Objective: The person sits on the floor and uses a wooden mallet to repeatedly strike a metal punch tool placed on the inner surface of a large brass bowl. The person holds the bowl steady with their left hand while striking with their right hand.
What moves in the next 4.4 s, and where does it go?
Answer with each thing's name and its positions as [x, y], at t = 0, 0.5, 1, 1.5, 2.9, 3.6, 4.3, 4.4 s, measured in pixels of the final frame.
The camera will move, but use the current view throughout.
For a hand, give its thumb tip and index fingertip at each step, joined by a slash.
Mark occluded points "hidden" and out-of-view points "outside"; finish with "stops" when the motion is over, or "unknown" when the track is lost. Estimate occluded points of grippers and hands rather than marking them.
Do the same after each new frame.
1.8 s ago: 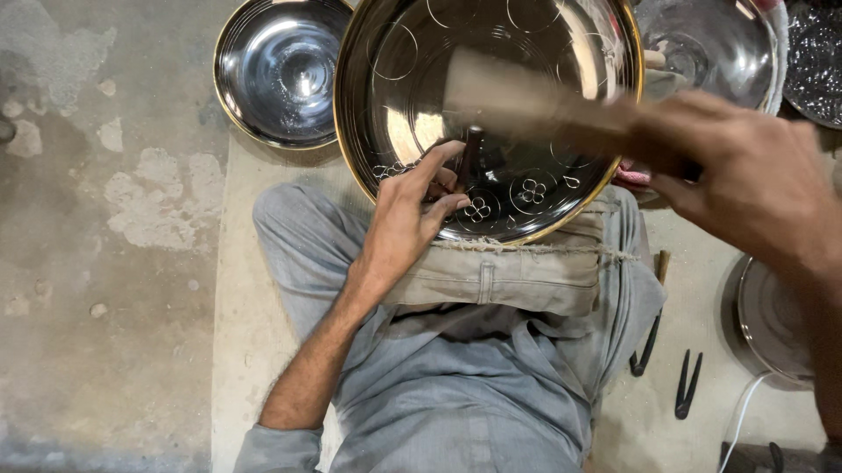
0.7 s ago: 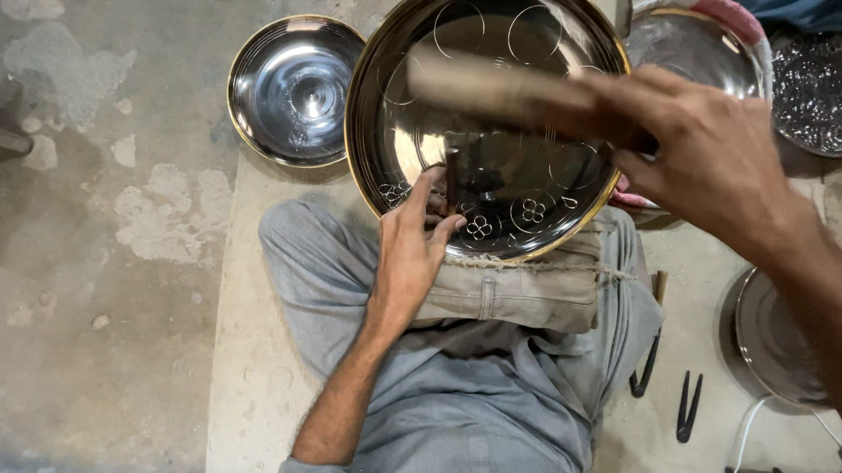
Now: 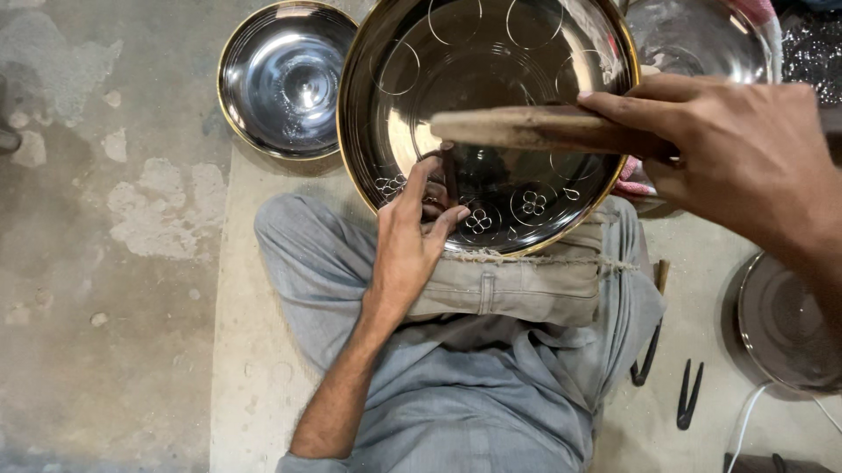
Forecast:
wooden mallet: [612, 131] [605, 99] [606, 123] [611, 205] [616, 117] [620, 133] [610, 103] [614, 102]
dark metal punch: [450, 175] [462, 176] [474, 173] [492, 194] [457, 175] [450, 181] stops
left hand: [466, 207]/[445, 156] [465, 212]/[454, 160] [473, 214]/[468, 157] [483, 221]/[496, 166] [465, 215]/[451, 164] [461, 215]/[442, 166] [470, 217]/[442, 166] [471, 218]/[441, 166]
right hand: [633, 187]/[602, 98] [627, 172]/[611, 76] [624, 189]/[606, 109] [649, 270]/[637, 190] [633, 148]/[609, 87] [637, 151]/[597, 90] [625, 130]/[598, 65] [639, 135]/[595, 67]

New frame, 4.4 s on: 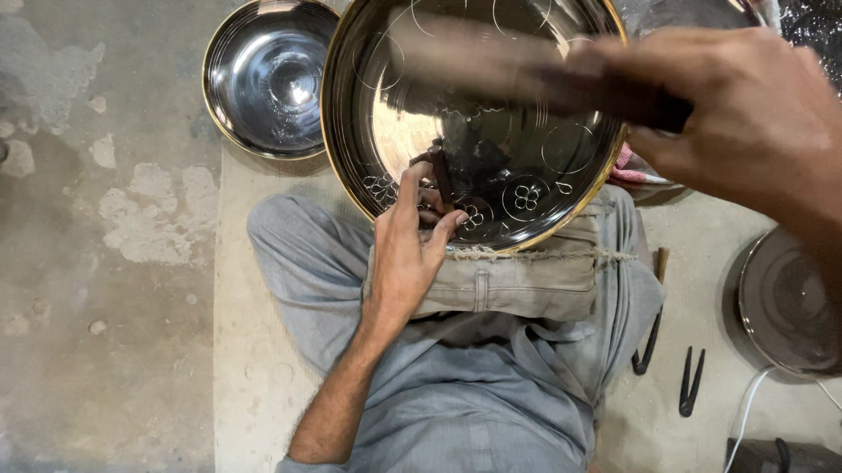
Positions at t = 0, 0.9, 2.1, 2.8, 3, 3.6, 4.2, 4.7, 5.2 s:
wooden mallet: [605, 89] [628, 197] [630, 145] [610, 122] [602, 124] [605, 135] [622, 155] [662, 223] [714, 331]
dark metal punch: [442, 177] [480, 183] [469, 174] [440, 172] [431, 173] [460, 167] [473, 173] [500, 205] [433, 131]
left hand: [464, 214]/[432, 161] [462, 222]/[478, 166] [456, 209]/[463, 157] [449, 208]/[434, 155] [447, 211]/[425, 162] [462, 213]/[453, 153] [468, 214]/[473, 156] [471, 232]/[509, 183] [447, 166]/[427, 107]
right hand: [632, 123]/[585, 54] [645, 248]/[653, 177] [635, 217]/[649, 131] [623, 150]/[592, 101] [603, 147]/[573, 98] [617, 176]/[609, 103] [626, 204]/[629, 128] [638, 277]/[672, 218] [632, 329]/[664, 308]

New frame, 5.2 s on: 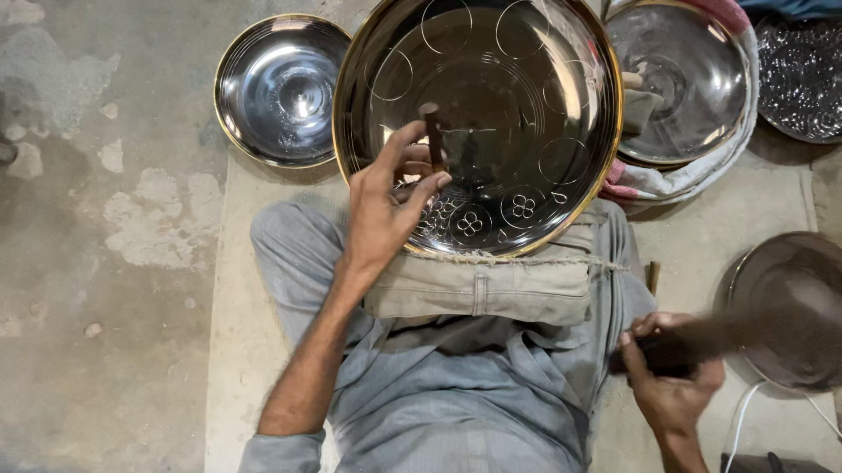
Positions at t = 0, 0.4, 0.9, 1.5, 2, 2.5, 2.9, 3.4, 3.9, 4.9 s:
wooden mallet: [704, 339] [670, 242] [599, 126] [585, 103] [601, 119] [630, 147] [626, 168] [620, 205] [629, 232] [627, 146]
dark metal punch: [435, 142] [456, 156] [449, 163] [449, 161] [470, 158] [504, 161] [509, 166] [524, 184] [521, 174] [489, 158]
left hand: [448, 176]/[430, 119] [475, 183]/[451, 132] [471, 183]/[442, 140] [474, 181]/[446, 144] [478, 184]/[464, 134] [492, 195]/[500, 142] [494, 197]/[505, 143] [501, 206]/[539, 162] [476, 196]/[531, 169] [483, 190]/[487, 135]
right hand: [625, 337]/[656, 317] [631, 314]/[648, 296] [640, 174]/[638, 98] [610, 137]/[578, 48] [644, 144]/[614, 66] [658, 212]/[668, 123] [665, 223]/[675, 144] [643, 257]/[665, 212] [638, 274]/[654, 242] [670, 183]/[664, 100]

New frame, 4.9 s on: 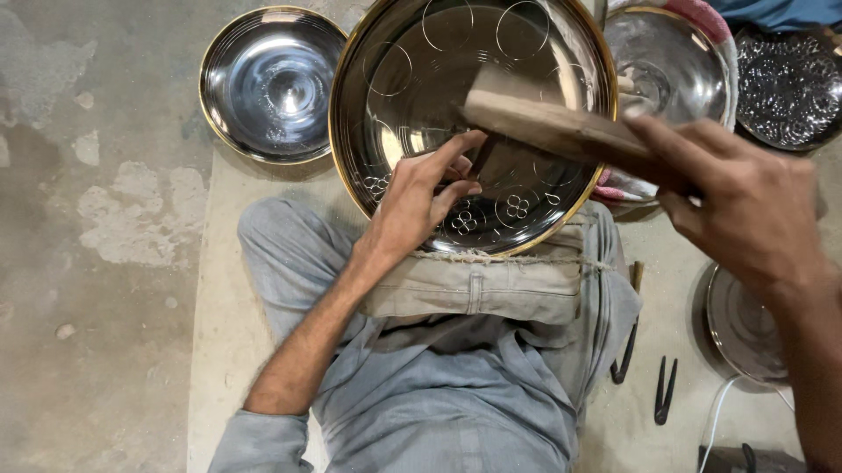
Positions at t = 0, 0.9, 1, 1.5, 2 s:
wooden mallet: [618, 148] [572, 92] [598, 118] [612, 155] [624, 192]
dark metal punch: [483, 158] [446, 160] [444, 162] [488, 162] [506, 176]
left hand: [476, 189]/[481, 134] [466, 188]/[438, 141] [470, 188]/[441, 141] [478, 193]/[484, 142] [488, 204]/[508, 148]
right hand: [658, 185]/[655, 104] [598, 131]/[561, 58] [600, 135]/[559, 73] [638, 179]/[621, 115] [643, 230]/[659, 159]

